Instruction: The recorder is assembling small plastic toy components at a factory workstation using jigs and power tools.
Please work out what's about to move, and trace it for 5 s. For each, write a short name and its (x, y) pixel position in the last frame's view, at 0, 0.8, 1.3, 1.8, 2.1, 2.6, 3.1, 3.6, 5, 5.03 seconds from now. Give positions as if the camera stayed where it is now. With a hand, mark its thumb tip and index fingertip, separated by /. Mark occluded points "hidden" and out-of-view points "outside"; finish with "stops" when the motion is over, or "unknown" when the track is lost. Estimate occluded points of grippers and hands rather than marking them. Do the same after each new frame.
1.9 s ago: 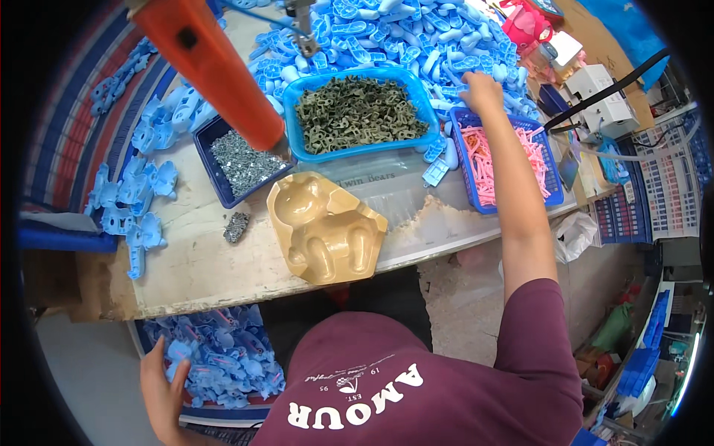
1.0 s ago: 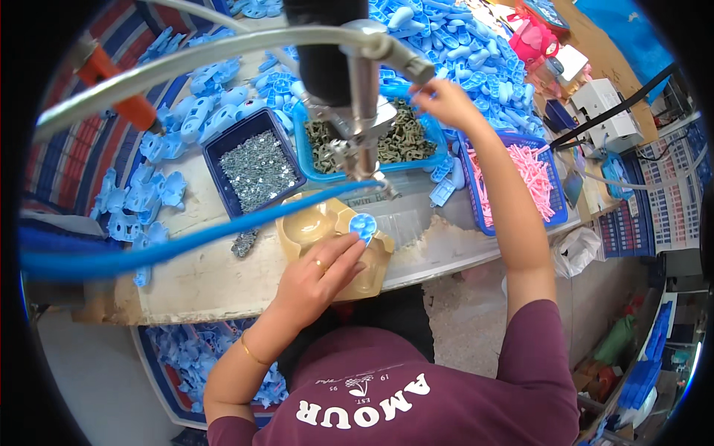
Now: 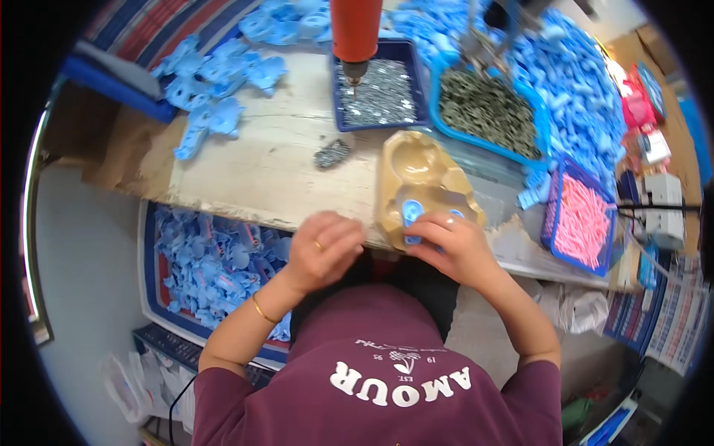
small blue toy leg: (412, 220) (412, 228) (412, 234) hidden hidden hidden hidden hidden (412, 237) (412, 237)
blue animal-shaped toy shell: hidden (348, 173) (447, 200) (431, 196) (434, 195) (433, 194) (432, 197) (428, 190) stops
small dark green plastic link: hidden hidden hidden hidden hidden hidden (505, 118) (451, 212) (423, 206) (423, 206)
left hand: (353, 240)/(361, 230) (352, 233)/(338, 226) (401, 255)/(412, 241) (419, 230)/(427, 194) (438, 234)/(448, 190) (433, 233)/(447, 191) (433, 234)/(444, 193) (456, 231)/(462, 195) (429, 189)/(432, 194) (427, 188)/(430, 193)
right hand: (414, 253)/(410, 235) (371, 209)/(392, 186) (455, 191)/(459, 149) (466, 230)/(470, 188) (461, 242)/(466, 201) (459, 238)/(463, 207) (509, 120)/(511, 118) (472, 210)/(475, 204) (444, 219)/(453, 214) (443, 218)/(452, 215)

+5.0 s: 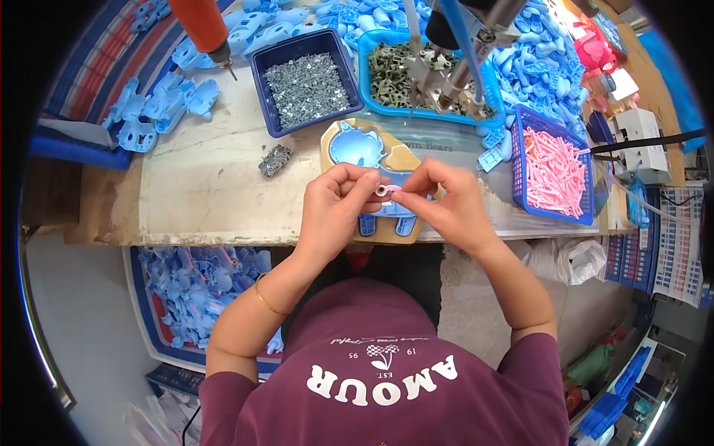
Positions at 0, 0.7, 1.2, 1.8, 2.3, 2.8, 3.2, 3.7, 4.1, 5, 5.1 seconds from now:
orange electric screwdriver: (201, 22) (201, 22) (201, 22) (201, 22) (201, 22) (201, 22) (201, 22) (263, 23) (356, 2) (445, 56) (470, 67)
blue animal-shaped toy shell: (374, 169) (374, 169) (363, 176) (366, 171) (366, 170) (377, 174) (370, 178) (382, 180) stops
pink plastic lever: (390, 191) (384, 200) (371, 194) (371, 192) (370, 191) (386, 189) stops
left hand: (372, 172)/(378, 175) (362, 179)/(367, 185) (335, 167)/(337, 157) (357, 215)/(363, 196) (366, 218)/(363, 202) (367, 219)/(368, 200) (362, 218)/(364, 196) (298, 119)/(288, 113) (304, 103)/(297, 103) (387, 194)/(377, 178) (396, 194)/(384, 173)
right hand: (395, 199)/(404, 193) (391, 208)/(391, 196) (380, 196)/(382, 189) (377, 194)/(378, 186) (377, 196)/(375, 187) (407, 196)/(412, 190) (356, 178)/(352, 146) (190, 2)/outside (303, 3)/outside (359, 100)/(353, 70) (387, 119)/(381, 90)

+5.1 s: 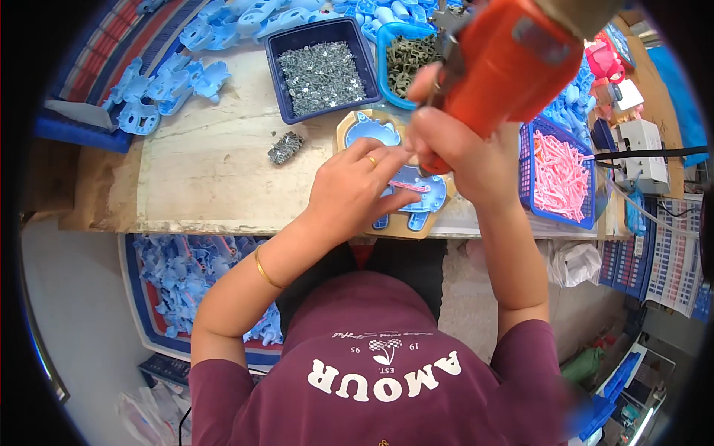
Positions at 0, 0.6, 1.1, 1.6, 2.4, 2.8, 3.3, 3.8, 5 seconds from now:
orange electric screwdriver: (502, 72) (504, 110) (475, 59) outside stops
black pneumatic screwdriver with metal nozzle: (455, 40) (455, 40) (456, 22) (457, 5) (515, 75) (542, 65) outside stops
small blue toy leg: (417, 221) (417, 221) (417, 221) (417, 221) (417, 221) (417, 221) (310, 287) hidden hidden
small blue toy leg: (380, 221) (380, 221) (380, 221) (380, 221) (380, 221) (380, 221) (250, 292) hidden hidden
blue animal-shaped toy shell: (399, 174) (397, 170) (397, 171) (394, 172) (393, 170) (398, 172) (277, 245) hidden hidden
pink plastic lever: (408, 186) (408, 186) (408, 186) (408, 186) (408, 186) (408, 186) (296, 244) hidden hidden
left hand: (411, 189)/(400, 168) (411, 206)/(404, 190) (406, 210)/(408, 190) (363, 208)/(369, 191) (376, 219)/(382, 203) (379, 213)/(384, 201) (240, 278)/(235, 262) (233, 255)/(234, 217) (397, 242)/(408, 219)
right hand: (421, 115)/(416, 84) (444, 132)/(444, 123) (449, 105)/(430, 72) unknown

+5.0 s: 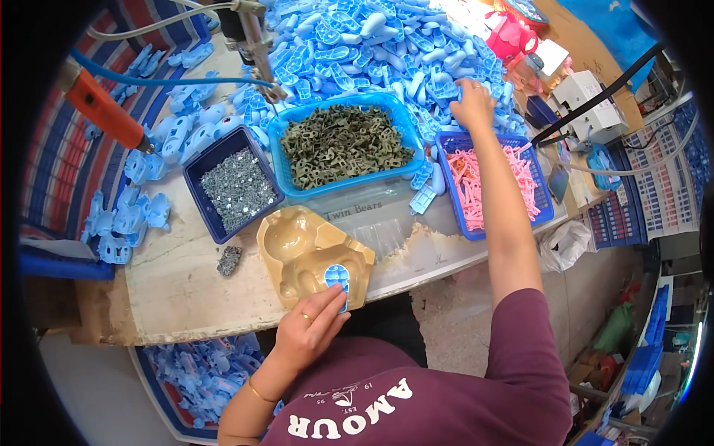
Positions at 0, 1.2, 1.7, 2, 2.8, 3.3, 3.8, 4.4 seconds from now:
small blue toy leg: (337, 282) (347, 275) (351, 293) stops
small blue toy leg: hidden (358, 249) (316, 287) (313, 287) hidden hidden hidden hidden
blue animal-shaped toy shell: (129, 212) (129, 212) (129, 212) (129, 218) (309, 254) (315, 259) (319, 257) (322, 255)
blue animal-shaped toy shell: (154, 212) (154, 212) (154, 212) (170, 219) (167, 244) stops
left hand: (342, 314)/(341, 295) (352, 318)/(357, 304) (162, 247)/(153, 231) (151, 232)/(144, 224) (356, 291)/(358, 269) (329, 290)/(310, 251) (334, 284)/(321, 248) (334, 285)/(319, 247)
right hand: (457, 104)/(459, 83) (352, 245)/(343, 224) (320, 277)/(305, 254) (314, 280)/(304, 265) (377, 229)/(372, 220) (365, 280)/(348, 243) (362, 277)/(347, 245) (375, 136)/(379, 136)

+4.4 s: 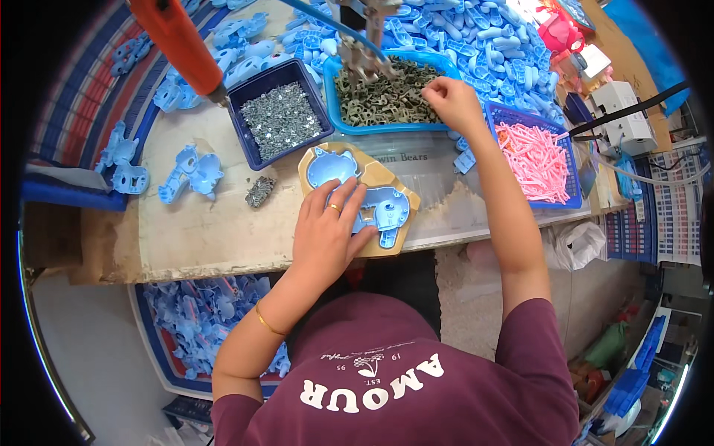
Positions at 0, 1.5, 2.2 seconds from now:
small dark green plastic link: (425, 93) (360, 191) (359, 200)
pink plastic lever: hidden (463, 151) (373, 202)
left hand: (368, 230)/(360, 187) (355, 187)/(361, 189) (351, 186)/(353, 195)
right hand: (424, 93)/(427, 95) (476, 165)/(468, 159) (380, 211)/(388, 205)

